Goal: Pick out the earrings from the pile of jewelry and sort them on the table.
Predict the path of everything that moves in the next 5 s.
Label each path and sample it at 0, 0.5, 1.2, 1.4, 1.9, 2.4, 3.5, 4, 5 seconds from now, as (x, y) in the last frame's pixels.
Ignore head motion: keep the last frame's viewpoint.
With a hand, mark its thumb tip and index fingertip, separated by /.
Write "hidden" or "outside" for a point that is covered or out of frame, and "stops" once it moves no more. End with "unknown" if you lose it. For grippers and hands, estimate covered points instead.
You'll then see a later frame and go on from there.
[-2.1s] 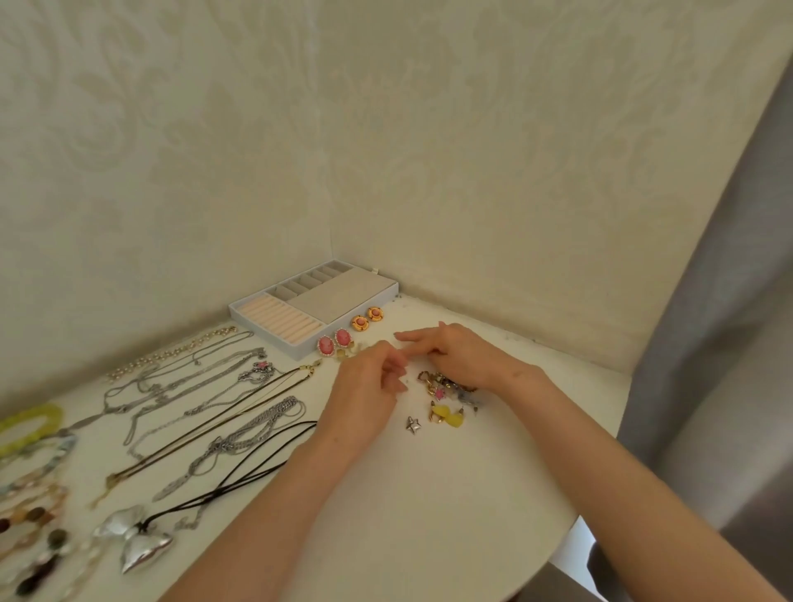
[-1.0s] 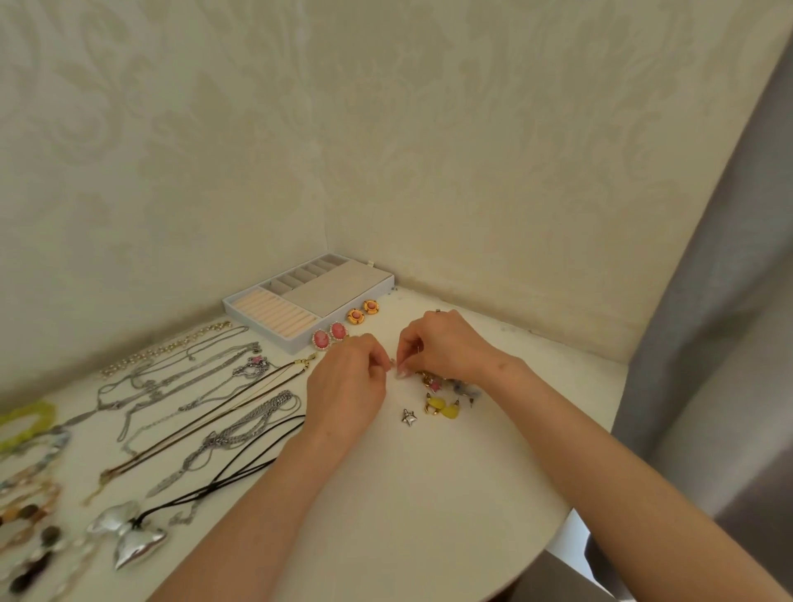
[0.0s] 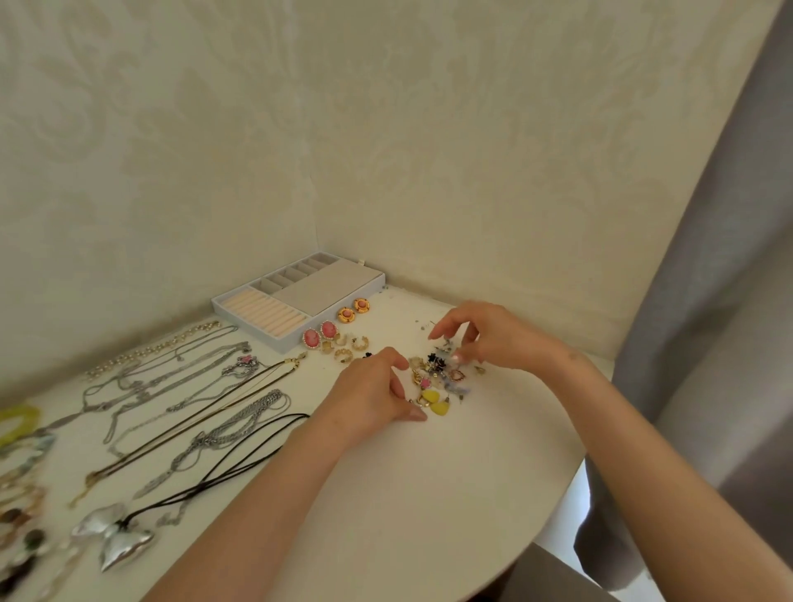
pile of small jewelry: (440, 376) (456, 365) (470, 338) stops
silver ring: hidden hidden hidden hidden hidden (461, 327) (352, 448) (236, 507) (226, 524)
gold ring with amber charm: hidden hidden hidden hidden hidden hidden hidden (453, 332) (260, 504)
left hand: (430, 414)/(413, 363) (467, 397)/(428, 358) (472, 357)/(447, 327) (461, 353)/(448, 327) (455, 327)/(455, 322) (463, 321)/(463, 320) (368, 442)/(363, 413) (259, 514)/(250, 507) (227, 546)/(218, 537)
right hand: (450, 361)/(431, 340) (489, 389)/(464, 343) (490, 347)/(486, 326) (493, 328)/(493, 326) (488, 332)/(488, 329) (497, 317)/(488, 312) (493, 326)/(481, 316) (458, 333)/(456, 331) (262, 513)/(259, 496)

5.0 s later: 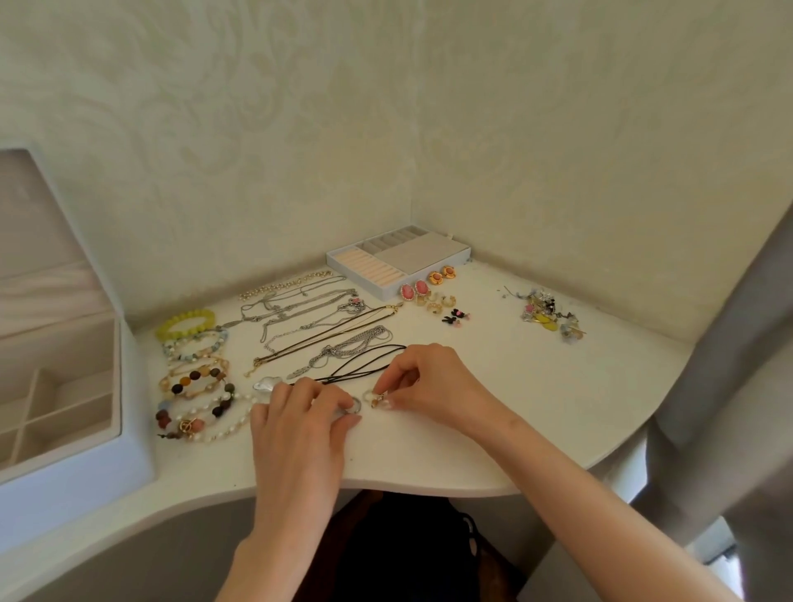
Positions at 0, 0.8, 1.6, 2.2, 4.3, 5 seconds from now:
left hand: (349, 423)/(347, 412) (488, 410)/(476, 376) (535, 336)/(534, 304) (516, 326)/(522, 328) (525, 426)/(545, 433) (532, 377)/(540, 370)
right hand: (377, 404)/(374, 393) (554, 324)/(547, 316) (579, 346)/(584, 338) (549, 309)/(546, 302) (469, 309)/(469, 312) (558, 339)/(559, 321)

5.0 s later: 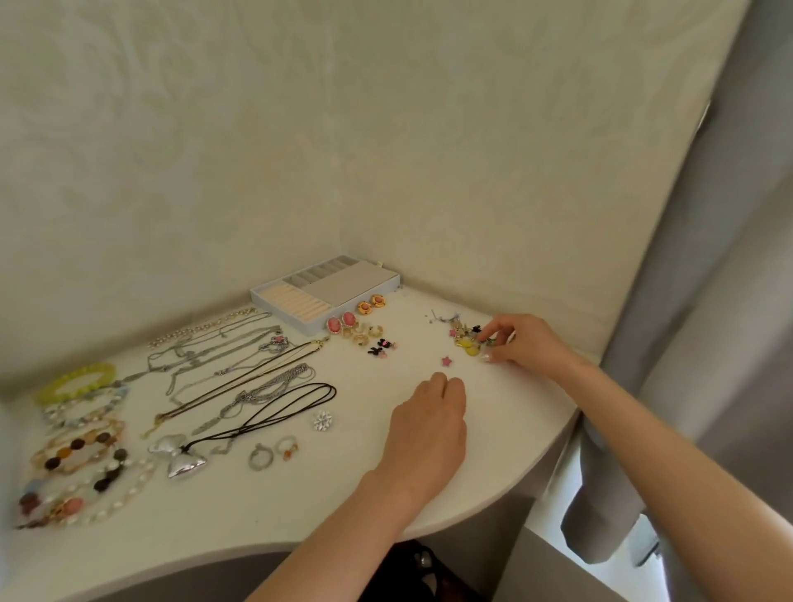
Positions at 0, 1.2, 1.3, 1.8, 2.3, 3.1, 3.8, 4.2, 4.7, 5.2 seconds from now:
gold heart earring: hidden hidden hidden hidden hidden (465, 324) (455, 324) (423, 352) hidden hidden
left hand: (451, 405)/(460, 396) (470, 369)/(458, 337) (470, 368)/(457, 339) (472, 367)/(455, 334) (473, 373)/(456, 334) (471, 361)/(459, 329) (463, 310)/(451, 307) (428, 342)/(430, 341) (407, 357)/(400, 349) (401, 357)/(393, 348)
right hand: (482, 360)/(481, 343) (460, 326)/(451, 325) (462, 329)/(456, 328) (474, 306)/(464, 306) (472, 305)/(463, 305) (468, 316)/(467, 320) (450, 307)/(449, 311) (471, 330)/(467, 327) (476, 324)/(476, 320) (503, 353)/(507, 342)

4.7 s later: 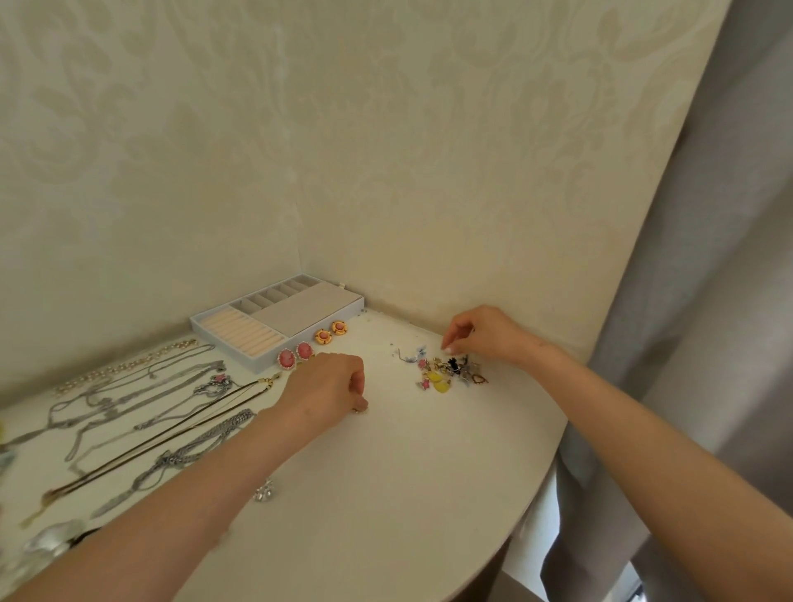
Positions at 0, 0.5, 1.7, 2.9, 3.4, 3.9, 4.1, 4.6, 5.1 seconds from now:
gold heart earring: hidden hidden (358, 411) (328, 412) (313, 403) (300, 395) stops
gold and pearl heart earring: (478, 379) (478, 382) (368, 397) (357, 411) (308, 412) (306, 403) stops
pink star earring: (424, 384) (424, 384) (424, 384) (424, 384) (424, 384) (424, 384) (424, 384) (424, 384) (398, 370)
left hand: (369, 395)/(362, 386) (362, 397)/(353, 385) (310, 448)/(360, 418) (311, 454)/(344, 404) (292, 404)/(313, 390) (279, 367)/(298, 360) (303, 371)/(300, 366) (403, 419)/(396, 370) (439, 375)/(421, 371)
right hand: (446, 354)/(446, 349) (476, 386)/(479, 373) (370, 395)/(369, 392) (357, 415)/(358, 403) (306, 403)/(310, 393) (347, 353)/(353, 354) (388, 343)/(389, 346) (461, 347)/(453, 343) (423, 357)/(423, 355)

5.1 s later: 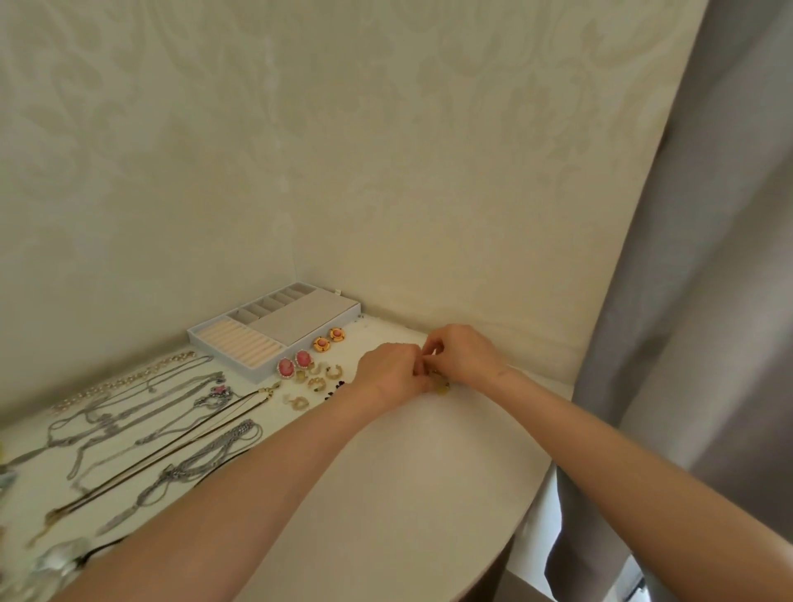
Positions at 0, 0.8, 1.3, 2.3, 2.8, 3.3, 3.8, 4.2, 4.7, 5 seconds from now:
pink star earring: (398, 375) (361, 356) hidden hidden hidden hidden hidden hidden hidden hidden
pink star earring: (419, 370) (417, 372) (365, 351) hidden hidden hidden hidden hidden hidden hidden
blue flower drop earring: (408, 362) (408, 362) (409, 361) (411, 360) (381, 363) (369, 363) stops
blue flower drop earring: hidden hidden hidden hidden hidden (467, 384) (465, 379) (464, 374) (472, 369) (473, 369)
left hand: (438, 379)/(420, 375) (362, 350)/(361, 351) (345, 345)/(346, 347) (390, 365)/(413, 357) (344, 360)/(380, 357) (324, 355)/(356, 355) (367, 362)/(367, 355) (373, 360)/(367, 359) (369, 367)/(362, 356) (368, 361)/(362, 357)
right hand: (422, 360)/(421, 359) (414, 379)/(421, 369) (366, 352)/(364, 350) (416, 362)/(408, 352) (390, 373)/(385, 359) (466, 374)/(462, 366) (466, 395)/(463, 379) (470, 384)/(472, 378) (473, 362)/(472, 363) (473, 362)/(471, 362)

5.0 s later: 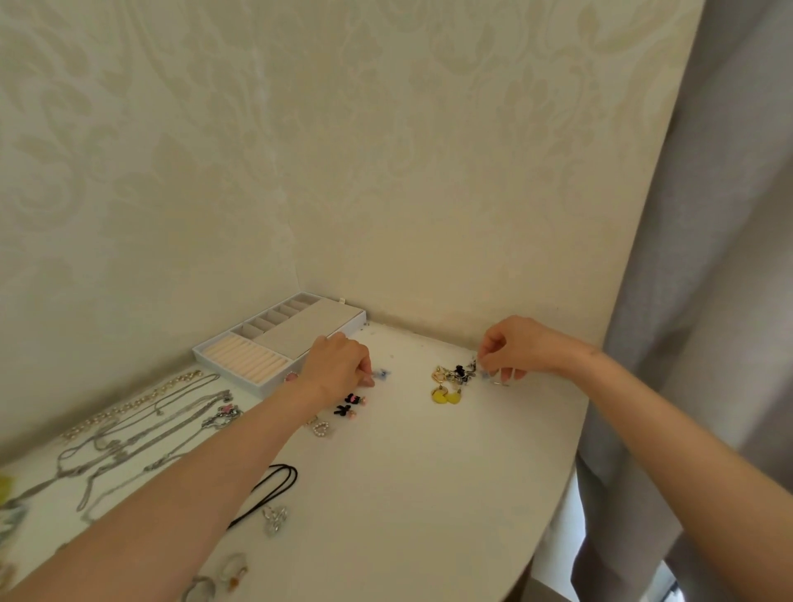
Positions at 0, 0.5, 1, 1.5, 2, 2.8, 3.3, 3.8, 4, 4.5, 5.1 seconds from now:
blue flower drop earring: (484, 374) (477, 364) (472, 353) (478, 346) (479, 346) (479, 347) (479, 347) (478, 347) (479, 350) (475, 343) (423, 338)
left hand: (376, 370)/(370, 367) (402, 341)/(395, 338) (402, 358)/(381, 338) (349, 367)/(346, 358) (360, 377)/(352, 372) (361, 376)/(357, 370) (384, 335)/(380, 332) (387, 332)/(369, 315) (401, 352)/(380, 340) (434, 337)/(446, 323) (405, 332)/(407, 331)
right hand: (483, 366)/(481, 367) (474, 356)/(478, 355) (468, 346)/(471, 345) (478, 341)/(480, 341) (479, 341)/(481, 340) (478, 341)/(480, 341) (478, 341)/(480, 341) (479, 342)/(479, 341) (479, 342)/(480, 341) (481, 337)/(480, 334) (428, 341)/(432, 337)

